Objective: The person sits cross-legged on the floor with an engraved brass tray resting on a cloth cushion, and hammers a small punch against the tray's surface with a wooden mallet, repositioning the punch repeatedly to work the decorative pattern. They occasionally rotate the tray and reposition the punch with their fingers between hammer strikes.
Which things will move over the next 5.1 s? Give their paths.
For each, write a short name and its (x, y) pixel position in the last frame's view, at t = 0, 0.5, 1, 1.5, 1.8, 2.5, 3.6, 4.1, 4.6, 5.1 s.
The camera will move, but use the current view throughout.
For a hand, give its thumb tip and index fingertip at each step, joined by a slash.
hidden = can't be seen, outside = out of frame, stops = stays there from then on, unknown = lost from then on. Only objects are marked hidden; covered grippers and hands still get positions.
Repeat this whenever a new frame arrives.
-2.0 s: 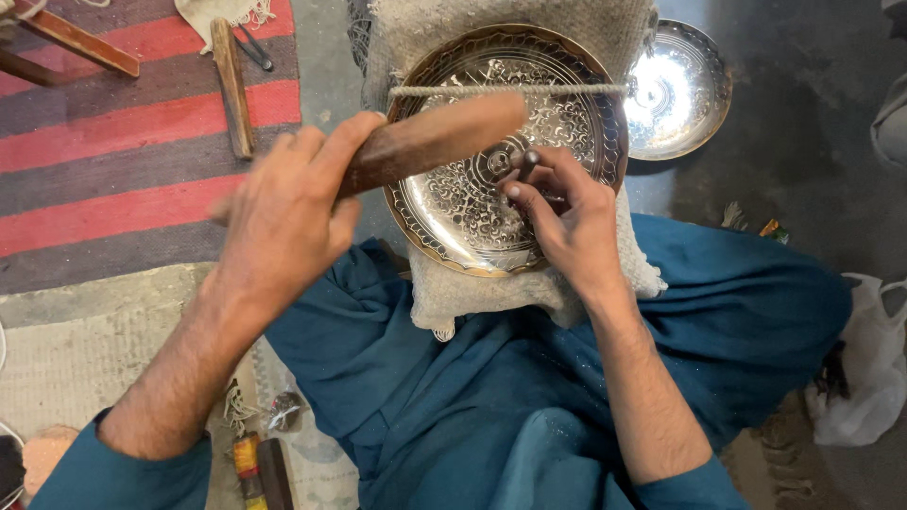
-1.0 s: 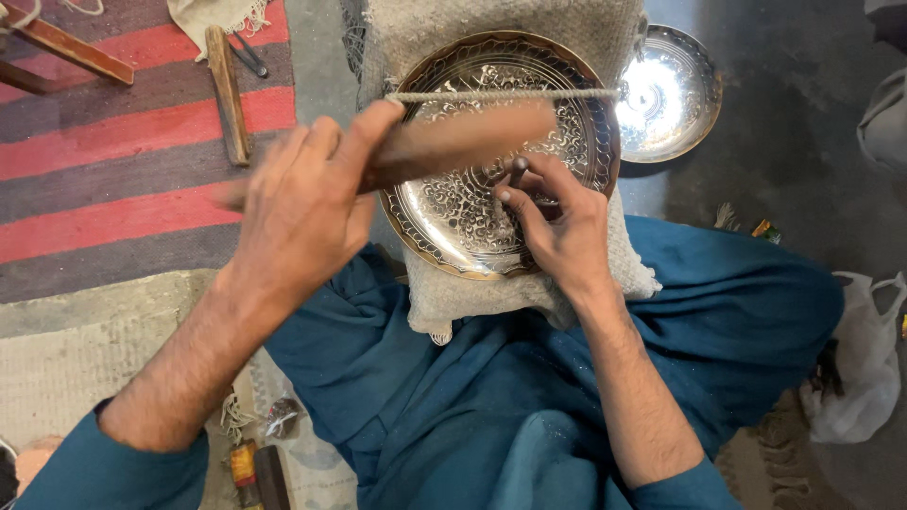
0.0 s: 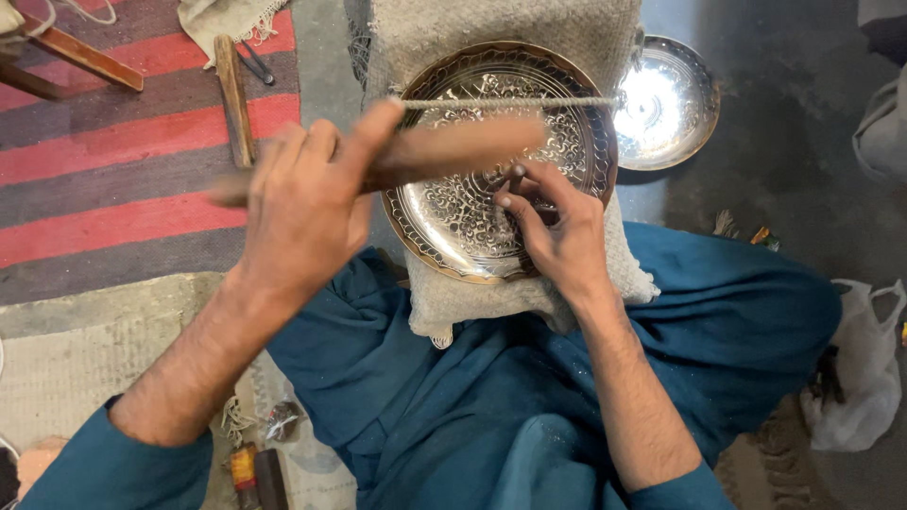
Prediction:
wooden mallet stick: (380, 162) (348, 170) (372, 278) (382, 248) (379, 218) (386, 219) (378, 227) (381, 217) (374, 208) (377, 278)
small dark metal punch: (514, 181) (529, 175) (492, 178) (492, 188) (494, 190) (494, 184) (495, 188) (492, 187) (491, 190) (494, 176)
left hand: (361, 188)/(387, 106) (328, 196)/(357, 116) (391, 322)/(363, 261) (376, 295)/(357, 223) (379, 272)/(356, 189) (380, 269)/(362, 193) (365, 244)/(374, 174) (373, 248)/(366, 179) (364, 245)/(375, 176) (397, 308)/(364, 260)
right hand: (508, 198)/(513, 163) (521, 189)/(528, 169) (491, 200)/(485, 167) (495, 211)/(488, 189) (497, 212)/(488, 183) (494, 207)/(487, 175) (493, 209)/(495, 187) (495, 212)/(489, 184) (500, 213)/(492, 180) (503, 199)/(486, 166)

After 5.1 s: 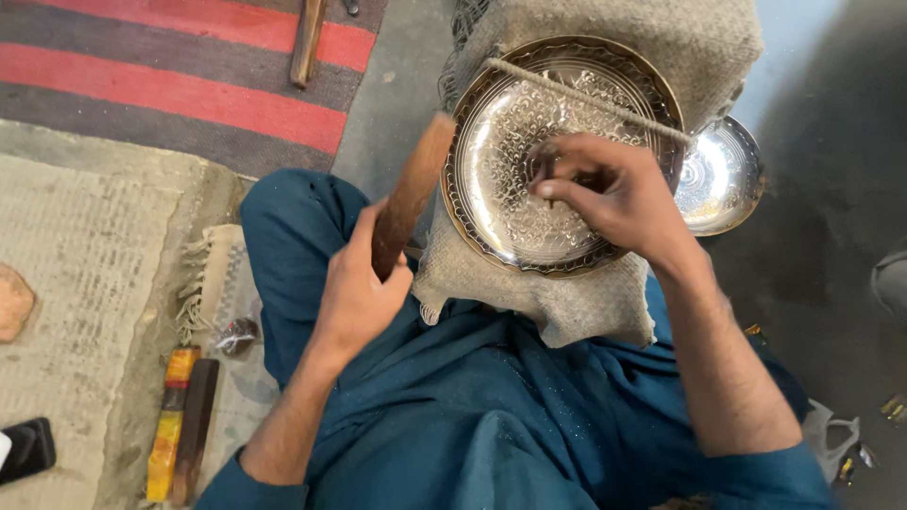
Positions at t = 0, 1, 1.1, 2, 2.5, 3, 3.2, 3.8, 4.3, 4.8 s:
wooden mallet stick: (397, 220) (411, 209) (411, 221) (407, 190) (409, 210) (407, 203) (408, 202) (404, 206) (391, 205) (418, 205)
small dark metal punch: (546, 164) (509, 182) (508, 184) (513, 179) (515, 183) (513, 179) (513, 179) (515, 183) (524, 179) (564, 172)
left hand: (404, 256)/(391, 197) (410, 258)/(395, 182) (403, 260)/(407, 185) (403, 240)/(394, 158) (393, 233)/(405, 166) (395, 230)/(398, 162) (396, 229)/(399, 161) (393, 230)/(400, 161) (383, 239)/(390, 171) (417, 254)/(414, 186)
right hand: (546, 189)/(542, 153) (518, 205)/(512, 193) (520, 208)/(516, 194) (516, 203)/(512, 181) (518, 201)/(517, 182) (515, 202)/(513, 178) (515, 202)/(512, 183) (516, 205)/(517, 187) (528, 200)/(515, 171) (552, 198)/(557, 170)

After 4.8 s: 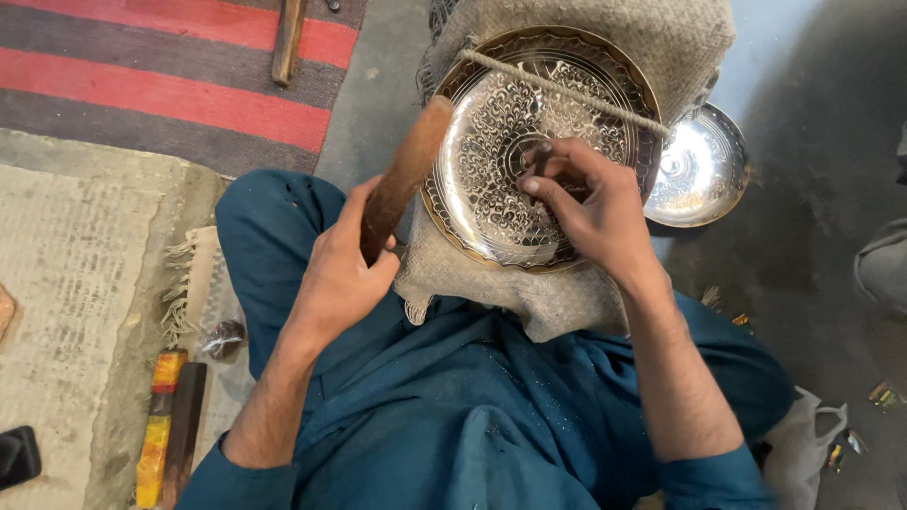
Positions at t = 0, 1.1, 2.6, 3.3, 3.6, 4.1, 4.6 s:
wooden mallet stick: (390, 198) (390, 169) (408, 168) (428, 151) (409, 177) (397, 179) (294, 262)
small dark metal punch: (540, 160) (546, 162) (539, 173) (540, 170) (540, 177) (540, 174) (762, 179)
left hand: (391, 249)/(385, 178) (376, 190)/(411, 116) (390, 175)/(430, 107) (395, 182)/(420, 103) (388, 180)/(423, 117) (369, 179)/(417, 123) (299, 296)/(285, 240)
right hand: (528, 188)/(532, 158) (536, 182)/(549, 154) (528, 189)/(546, 168) (531, 192)/(541, 159) (529, 193)/(540, 171) (530, 197)/(539, 168) (759, 169)/(772, 170)

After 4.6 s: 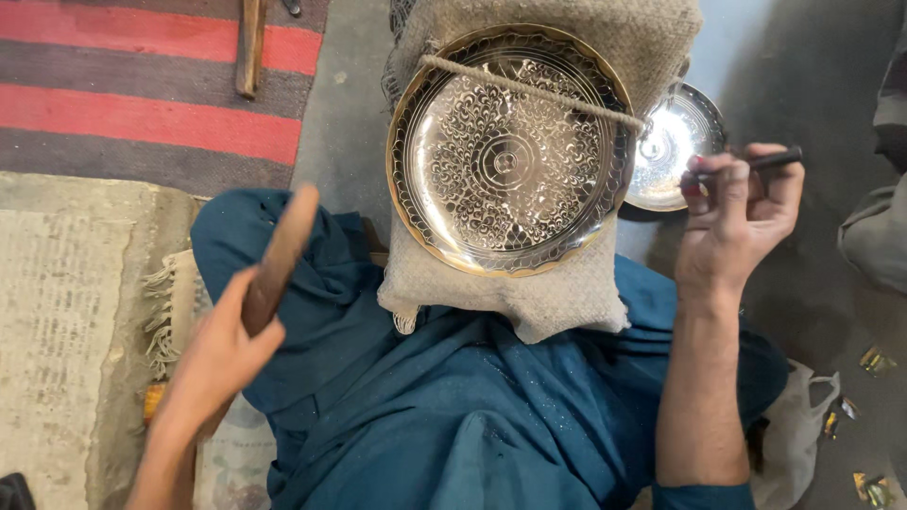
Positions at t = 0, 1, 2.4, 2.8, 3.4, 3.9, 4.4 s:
wooden mallet stick: (266, 290) (351, 386) (376, 363) (385, 361) (316, 269) (344, 224) (349, 190)
small dark metal punch: (744, 164) hidden (750, 183) (569, 168) (486, 168) stops
left hand: (279, 322)/(259, 264) (402, 216)/(381, 203) (389, 336)/(377, 331) (401, 377)/(397, 340) (342, 325)/(325, 261) (355, 272)/(341, 183) (354, 238)/(346, 141)
right hand: (739, 155)/(753, 154) (589, 215)/(602, 197) (754, 173)/(756, 165) (558, 183)/(566, 152) (484, 192)/(477, 156) (479, 191)/(481, 150) (478, 193)/(482, 160)

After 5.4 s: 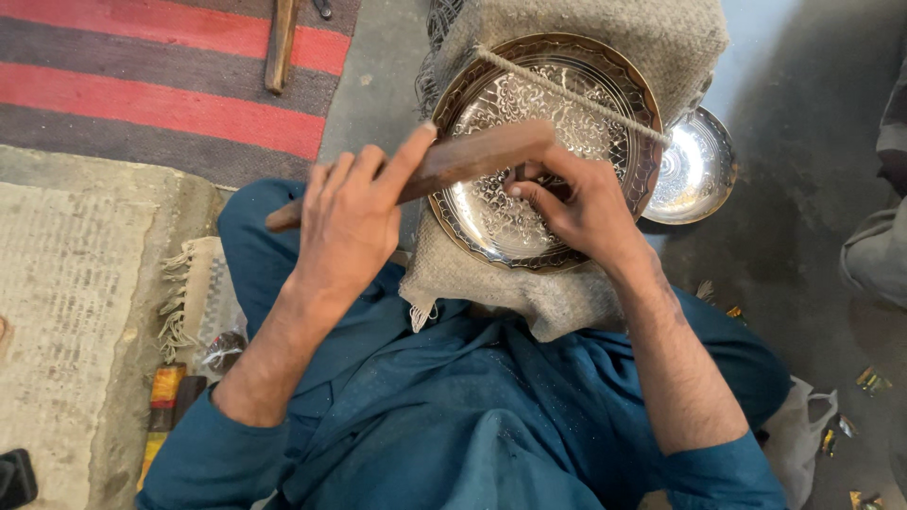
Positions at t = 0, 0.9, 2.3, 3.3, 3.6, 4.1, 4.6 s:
wooden mallet stick: (414, 174) (421, 157) (429, 328) (429, 328) (429, 328) (436, 342) (323, 342)
small dark metal punch: (519, 173) (515, 169) (681, 200) (668, 181) (676, 181) (726, 185) (571, 168)
left hand: (389, 198)/(425, 124) (400, 201)/(411, 114) (434, 233)/(422, 217) (450, 171)/(432, 137) (451, 137)/(443, 98) (452, 355)/(445, 318) (315, 380)/(335, 309)
right hand: (514, 191)/(518, 165) (509, 193)/(512, 169) (667, 172)/(686, 158) (646, 165)/(666, 143) (649, 169)/(672, 147) (711, 181)/(737, 164) (560, 191)/(568, 156)

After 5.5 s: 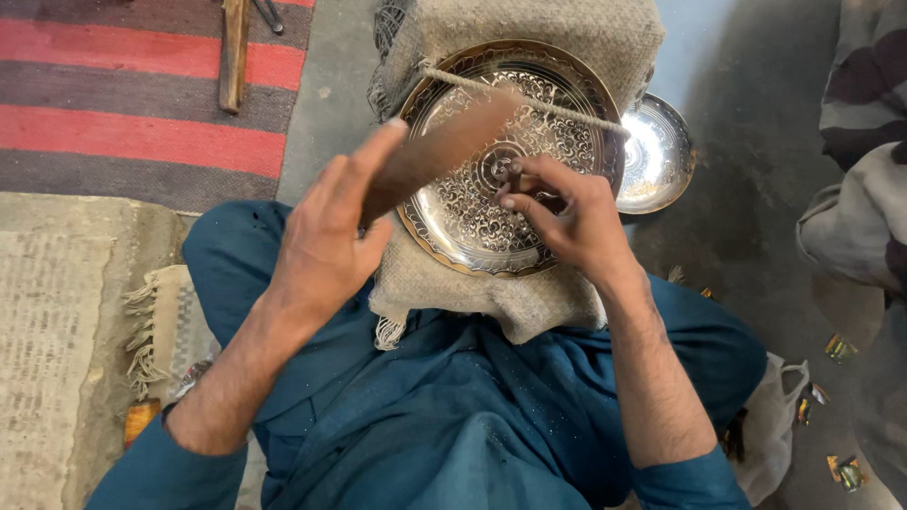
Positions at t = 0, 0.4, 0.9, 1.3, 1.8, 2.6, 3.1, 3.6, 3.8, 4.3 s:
wooden mallet stick: (397, 176) (393, 188) (395, 180) (387, 182) (398, 172) (369, 258) (397, 352) stops
small dark metal punch: (514, 180) (516, 174) (515, 177) (515, 181) (514, 177) (585, 157) (672, 150) (644, 163) (592, 159) (515, 172)
left hand: (384, 224)/(389, 133) (374, 234)/(392, 147) (377, 208)/(408, 130) (367, 189)/(407, 132) (375, 204)/(392, 128) (369, 292)/(367, 241) (379, 252)/(366, 240) (387, 127)/(386, 115) (410, 91)/(406, 68) (414, 367)/(395, 330)
right hand: (510, 203)/(508, 166) (510, 193)/(516, 161) (508, 195)/(511, 163) (506, 197)/(513, 167) (511, 196)/(512, 160) (576, 169)/(586, 140) (659, 148)/(681, 136) (628, 172)/(647, 143) (577, 174)/(583, 150) (514, 194)/(511, 161)

